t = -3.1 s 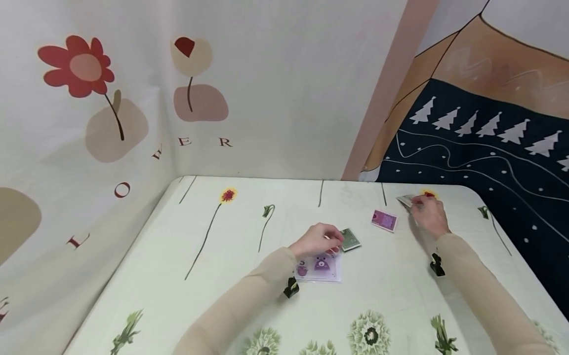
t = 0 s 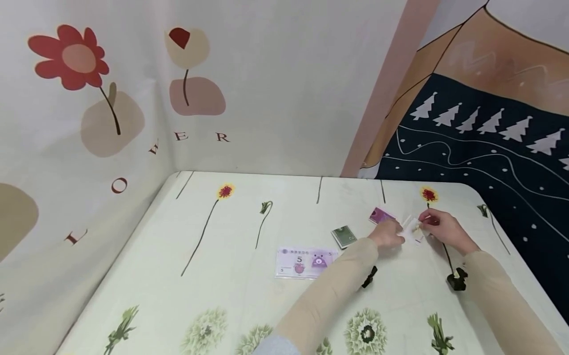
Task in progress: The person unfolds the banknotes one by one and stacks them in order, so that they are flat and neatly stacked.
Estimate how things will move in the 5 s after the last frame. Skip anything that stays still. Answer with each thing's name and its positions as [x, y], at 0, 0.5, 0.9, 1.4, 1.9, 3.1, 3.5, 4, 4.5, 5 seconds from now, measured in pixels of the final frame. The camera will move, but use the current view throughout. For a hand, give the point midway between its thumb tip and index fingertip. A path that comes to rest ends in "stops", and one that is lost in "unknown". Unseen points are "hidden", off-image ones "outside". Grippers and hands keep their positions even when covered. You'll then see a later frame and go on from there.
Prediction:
white and olive banknote: [412, 229] [410, 228] [403, 221] [385, 220] [367, 225] [335, 239] [333, 239] [330, 233] [327, 232] [323, 231]
left hand: [396, 236] [391, 232] [384, 225] [367, 218] [351, 223] [326, 236] [318, 236] [306, 231] [294, 228] [288, 228]
right hand: [413, 223] [412, 219] [406, 215] [389, 218] [370, 221] [331, 239] [333, 238] [338, 231] stops

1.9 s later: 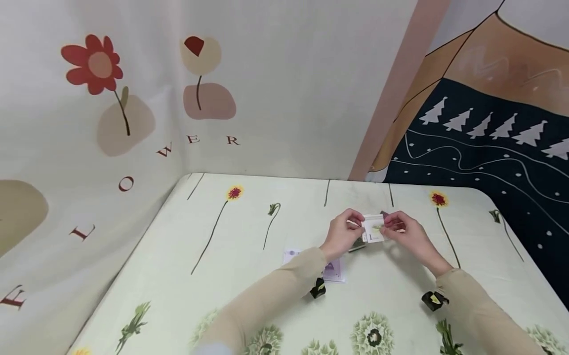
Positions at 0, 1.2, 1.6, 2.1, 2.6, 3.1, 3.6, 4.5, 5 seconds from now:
white and olive banknote: [373, 229] [337, 245] [335, 247] [334, 240] [331, 240] [325, 238] [317, 249] [312, 267] [313, 268]
left hand: [358, 227] [332, 239] [324, 239] [312, 233] [300, 231] [295, 230] [289, 241] [284, 261] [285, 263]
right hand: [377, 225] [337, 242] [339, 241] [344, 234] [351, 234] [347, 234] [339, 245] [330, 264] [329, 265]

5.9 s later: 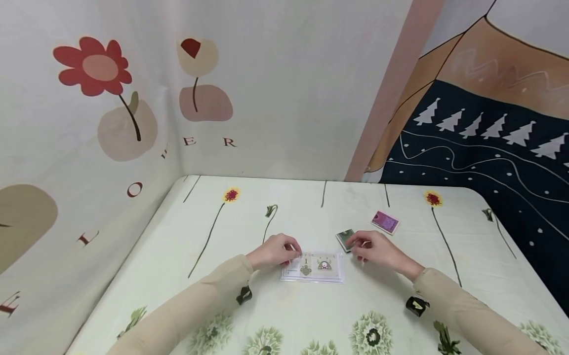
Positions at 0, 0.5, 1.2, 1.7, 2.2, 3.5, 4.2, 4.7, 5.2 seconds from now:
magenta banknote: [385, 222] [385, 222] [384, 223] [385, 222] [384, 223] [381, 226] [366, 225] stops
left hand: [292, 257] [303, 244] [331, 231] [353, 229] [366, 219] [372, 223] [358, 209] [354, 218] [357, 223]
right hand: [343, 249] [365, 234] [383, 225] [383, 225] [383, 226] [379, 229] [372, 224] [367, 220] [357, 221]

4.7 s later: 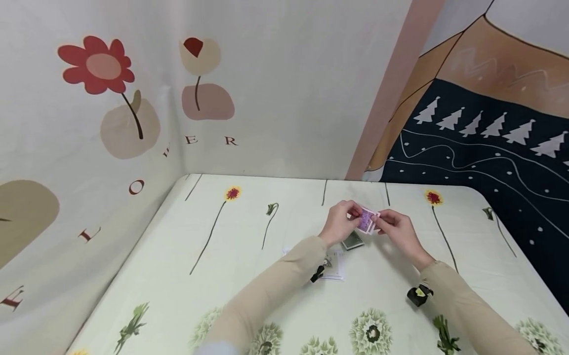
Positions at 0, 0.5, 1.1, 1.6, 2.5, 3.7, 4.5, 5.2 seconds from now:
magenta banknote: [367, 221] [363, 220] [354, 226] [349, 227] [338, 229] [321, 249] [314, 261] [314, 261]
left hand: [354, 216] [357, 221] [343, 221] [330, 222] [309, 224] [290, 246] [284, 258] [285, 260]
right hand: [367, 218] [357, 219] [353, 221] [354, 221] [352, 227] [334, 248] [326, 261] [324, 261]

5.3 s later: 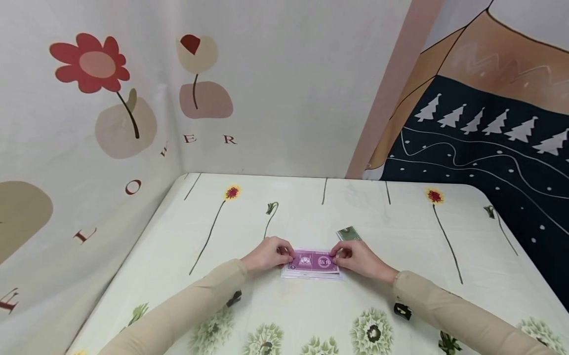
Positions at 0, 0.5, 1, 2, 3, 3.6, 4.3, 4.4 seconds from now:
left hand: [285, 260] [290, 254] [293, 245] [316, 233] [339, 234] [338, 228] [332, 214] [332, 215]
right hand: [324, 260] [333, 249] [346, 242] [348, 241] [348, 241] [346, 239] [344, 229] [346, 226]

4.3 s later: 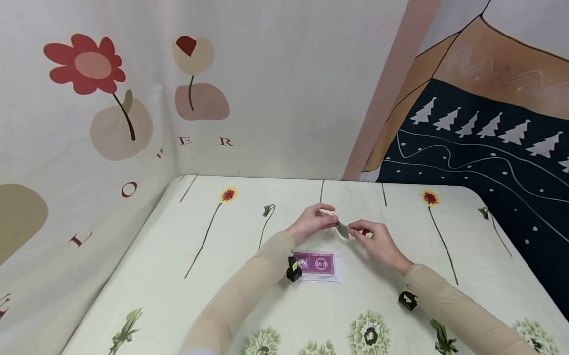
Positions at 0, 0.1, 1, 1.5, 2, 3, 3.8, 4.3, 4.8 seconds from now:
dark green banknote: [343, 230] [344, 227] [349, 223] [344, 225] [340, 225] [325, 229] [317, 246] [313, 258] hidden
left hand: [329, 216] [329, 217] [340, 225] [330, 220] [316, 220] [296, 225] [288, 243] [284, 255] unknown
right hand: [341, 230] [343, 228] [341, 225] [346, 222] [351, 222] [342, 228] [332, 244] [327, 256] unknown

